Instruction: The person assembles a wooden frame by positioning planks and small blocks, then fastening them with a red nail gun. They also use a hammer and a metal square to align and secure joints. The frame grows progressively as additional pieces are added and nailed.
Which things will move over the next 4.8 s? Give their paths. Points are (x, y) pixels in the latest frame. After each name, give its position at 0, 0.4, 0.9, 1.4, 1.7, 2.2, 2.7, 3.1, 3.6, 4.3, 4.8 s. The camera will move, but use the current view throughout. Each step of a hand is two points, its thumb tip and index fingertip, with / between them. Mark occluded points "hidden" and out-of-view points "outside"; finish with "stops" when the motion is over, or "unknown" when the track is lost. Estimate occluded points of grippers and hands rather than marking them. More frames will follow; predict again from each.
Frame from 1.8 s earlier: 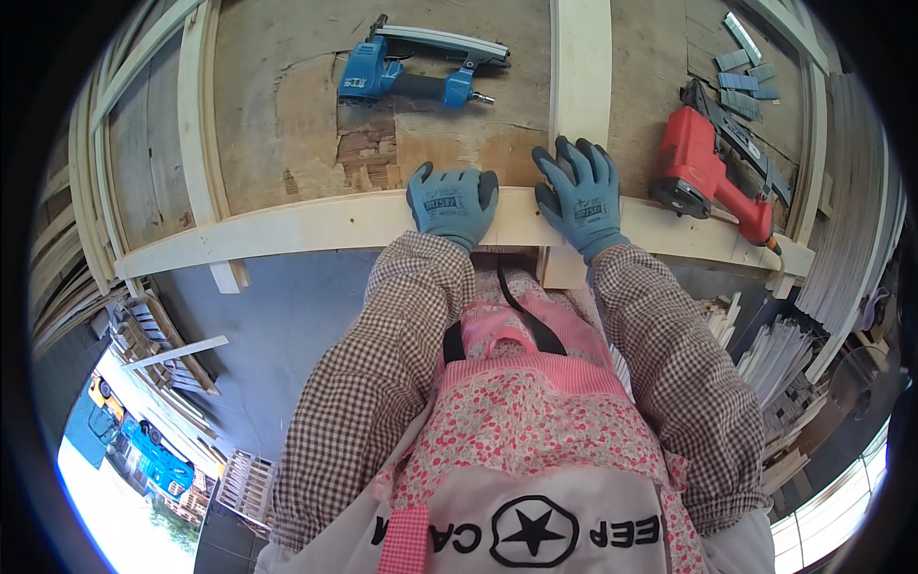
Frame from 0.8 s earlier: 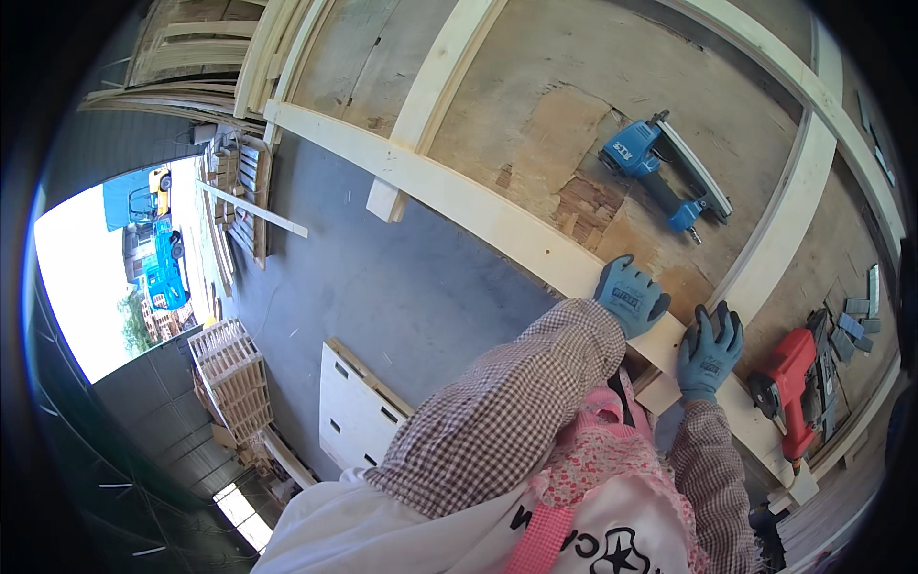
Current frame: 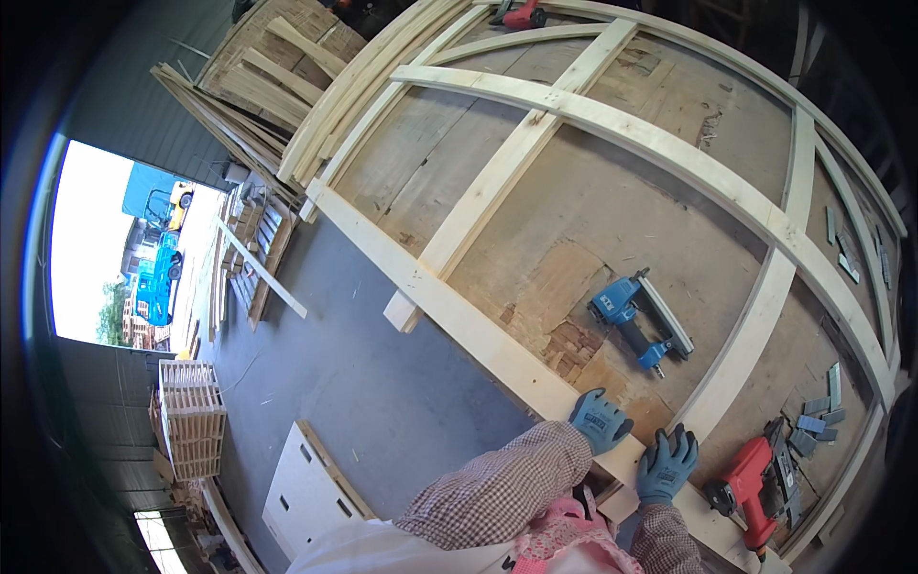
silver manual staple gun: hidden hidden hidden hidden hidden hidden hidden hidden hidden (676, 493) (656, 480)
left hand: (626, 423)/(613, 424) (627, 422)/(617, 417) (618, 417)/(608, 410) (617, 412)/(610, 407) (623, 415)/(612, 408) (619, 419)/(611, 414) (615, 417)/(609, 410) (618, 427)/(614, 418) (615, 438)/(615, 426) (623, 420)/(617, 410) (626, 413)/(625, 399)
right hand: (654, 451)/(663, 433) (649, 452)/(662, 435) (636, 448)/(667, 423) (666, 466)/(676, 446) (667, 465)/(678, 445) (664, 469)/(677, 448) (666, 468)/(676, 447) (747, 414)/(770, 387) (892, 213)/(879, 173) (688, 514)/(705, 498) (651, 492)/(668, 487)

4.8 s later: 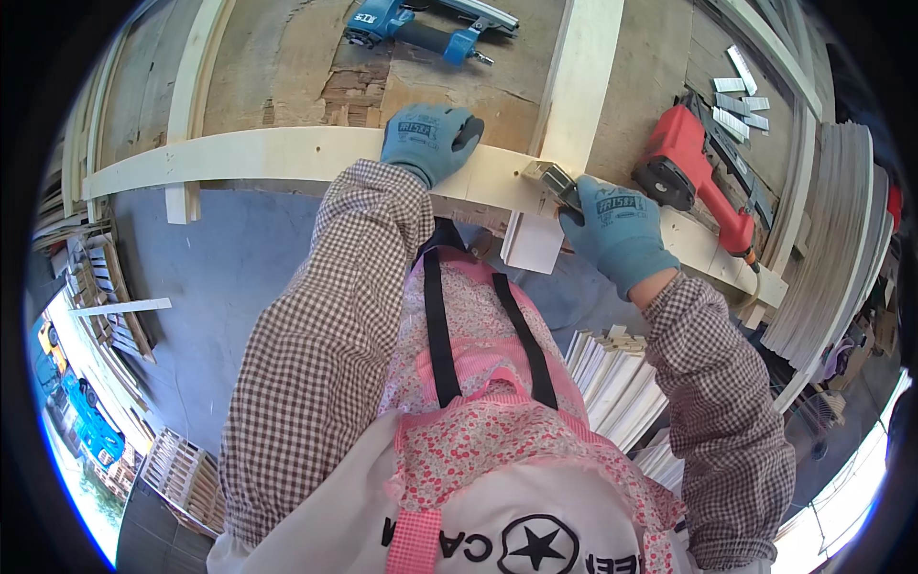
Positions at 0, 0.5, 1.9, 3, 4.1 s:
silver manual staple gun: (558, 185) (559, 176) (555, 216) (530, 240) (501, 208)
left hand: (468, 136)/(460, 123) (471, 136)/(460, 126) (471, 144)/(458, 134) (466, 144)/(459, 132) (484, 291)/(470, 233)
right hand: (565, 213)/(585, 198) (561, 205)/(585, 184) (570, 241)/(569, 199) (548, 253)/(556, 222) (485, 221)/(505, 209)

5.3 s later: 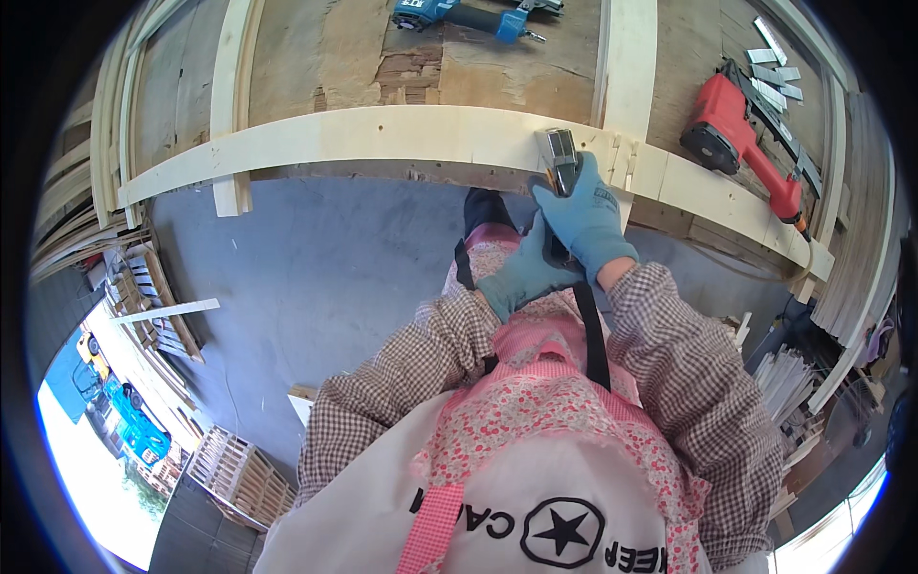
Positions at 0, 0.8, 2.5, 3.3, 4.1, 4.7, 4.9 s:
silver manual staple gun: (559, 169) (534, 190) (627, 190) (622, 209) (615, 211) (626, 266) (620, 258)
left hand: (588, 273)/(565, 206) (570, 289)/(547, 222) (642, 287)/(623, 227) (650, 308)/(625, 244) (631, 316)/(630, 258) (521, 226)/(505, 138) (523, 230)/(513, 138)
right hand: (538, 189)/(570, 166) (521, 215)/(551, 192) (613, 194)/(637, 195) (610, 222)/(632, 217) (609, 231)/(627, 218) (618, 289)/(637, 254) (613, 280)/(628, 242)

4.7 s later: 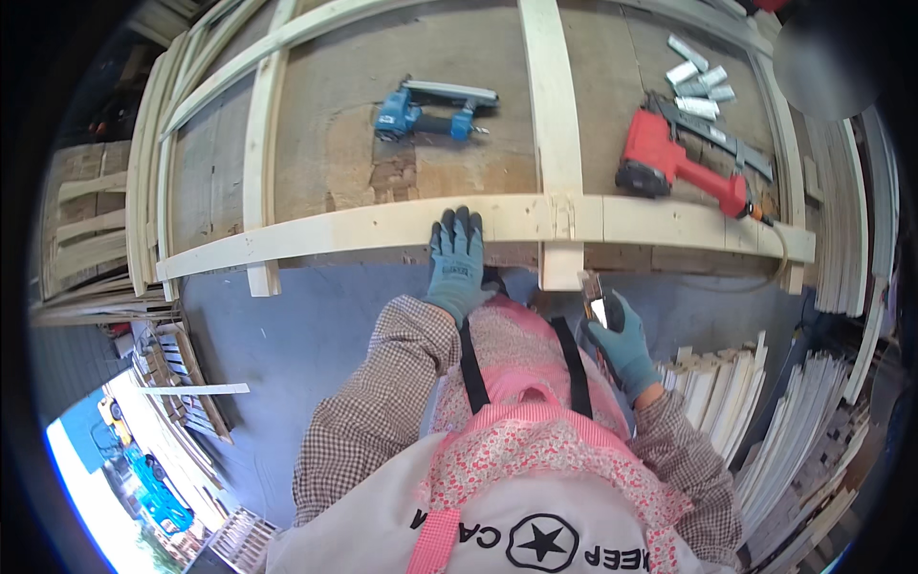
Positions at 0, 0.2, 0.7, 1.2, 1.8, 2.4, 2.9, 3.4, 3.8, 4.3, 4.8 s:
silver manual staple gun: (595, 306) (587, 299) (490, 150) (373, 63) stops
left hand: (499, 287)/(474, 217) (502, 291)/(481, 216) (464, 268)/(471, 243) (308, 240)/(288, 213) (298, 232)/(282, 209) (550, 310)/(587, 267) (664, 305)/(688, 264) (694, 301)/(697, 256) (783, 272)/(791, 240) (785, 195)/(782, 165) (803, 190)/(804, 170)
right hand: (587, 324)/(602, 293) (580, 317)/(590, 283) (461, 174)/(473, 138) (352, 112)/(351, 107) (508, 363)/(524, 354) (527, 447)/(525, 447) (542, 455)/(540, 453) (690, 435)/(688, 435) (785, 352)/(799, 351) (816, 314)/(834, 303) (822, 308)/(833, 299)

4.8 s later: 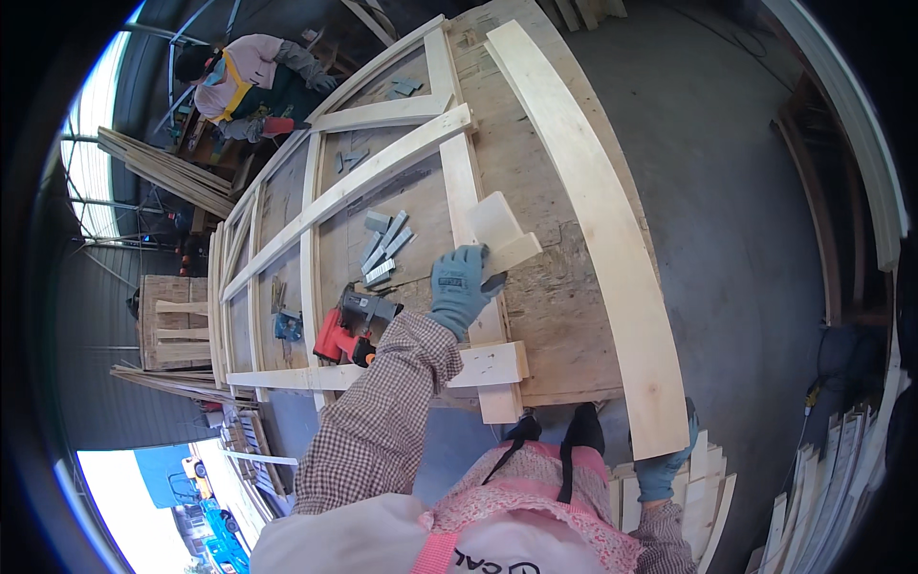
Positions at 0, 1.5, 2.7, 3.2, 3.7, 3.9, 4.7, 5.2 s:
small T-shaped wooden block: (501, 237) (408, 309) stops
bundle of pale wooden planks: (602, 222) (596, 209) (546, 297) (562, 265) (556, 251) (553, 243) (544, 225) (551, 197)
stack of pale wooden planks: (607, 221) (607, 221) (607, 221) (607, 221) (607, 221) (607, 221) (609, 226) (604, 195)
left hand: (496, 280)/(479, 256) (643, 280)/(598, 236) (568, 366)/(569, 342) (587, 340)/(578, 321) (581, 311)/(572, 305) (575, 287)/(565, 287) (512, 256)/(502, 236) (568, 218)/(539, 204)
right hand: (642, 423)/(681, 401) (641, 419)/(671, 403) (581, 485)/(609, 468) (585, 463)/(620, 452) (587, 441)/(625, 433) (582, 429)/(624, 421) (682, 422)/(686, 409) (682, 394)/(681, 383)

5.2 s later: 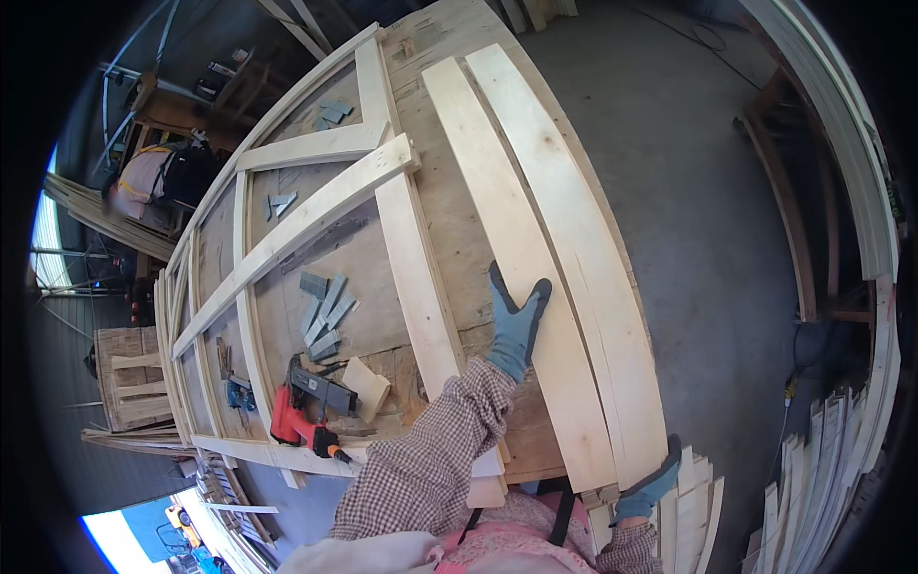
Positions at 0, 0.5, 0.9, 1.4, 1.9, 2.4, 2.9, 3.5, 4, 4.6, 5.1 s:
bundle of pale wooden planks: (526, 258) (537, 212) (529, 214) (529, 214) (529, 214) (529, 214) (529, 214) (529, 214) hidden hidden hidden
stack of pale wooden planks: (591, 251) (599, 214) (576, 192) (576, 192) (576, 192) (576, 192) (576, 192) (576, 192) hidden hidden hidden
steel claw hammer: hidden hidden (164, 275) (164, 275) (164, 275) (210, 310) (184, 347) (249, 554) outside (229, 518) (235, 481)
left hand: (547, 283)/(509, 260) (544, 210)/(502, 201) (548, 359)/(512, 314) (377, 478)/(345, 458) (243, 387)/(246, 382) (262, 319)/(249, 303) (212, 347)/(217, 341) (229, 497)/(238, 505) (278, 512)/(286, 507) (275, 449)/(260, 419) (275, 451)/(261, 421)
right hand: (675, 447)/(671, 432) (673, 396)/(664, 384) (689, 393)/(681, 375) (676, 388)/(688, 362) (389, 452)/(387, 430) (333, 483)/(326, 464) (311, 491)/(303, 472) (310, 566)/(315, 567) outside/(337, 569) (300, 531)/(309, 524) (295, 493)/(297, 481)

